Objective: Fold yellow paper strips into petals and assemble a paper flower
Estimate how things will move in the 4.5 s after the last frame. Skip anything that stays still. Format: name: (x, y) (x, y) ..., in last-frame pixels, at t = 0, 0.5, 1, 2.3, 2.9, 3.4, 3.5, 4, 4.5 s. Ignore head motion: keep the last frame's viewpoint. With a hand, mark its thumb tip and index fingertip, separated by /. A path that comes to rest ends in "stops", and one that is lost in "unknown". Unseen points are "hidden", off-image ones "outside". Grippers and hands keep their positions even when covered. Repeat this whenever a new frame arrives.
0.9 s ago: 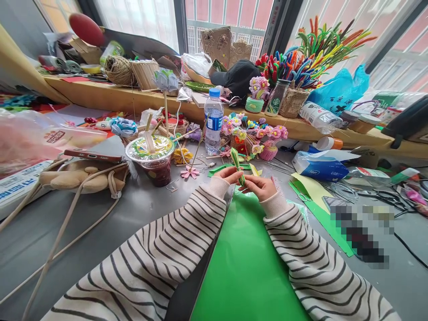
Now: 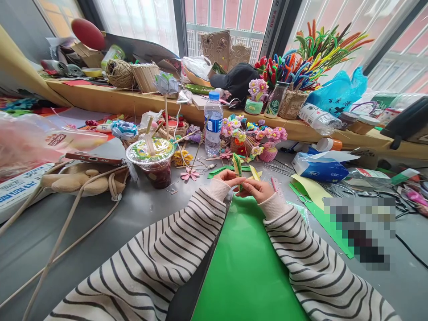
folded yellow and green paper strips: (238, 169) (239, 169) (248, 181) (250, 174) (247, 184) (247, 182) (247, 180) (245, 173) (246, 176)
left hand: (246, 179)/(237, 178) (245, 178)/(240, 176) (256, 191)/(255, 187) (248, 179)/(250, 183) (248, 180)/(247, 179) (248, 181)/(246, 176) (249, 182)/(246, 173) (243, 178)/(244, 173) (240, 180)/(245, 174)
right hand: (243, 184)/(237, 185) (246, 178)/(240, 183) (252, 177)/(250, 176) (254, 171)/(247, 171) (251, 175)/(250, 178) (250, 177)/(245, 167) (250, 177)/(244, 167) (251, 178)/(243, 169) (249, 180)/(243, 171)

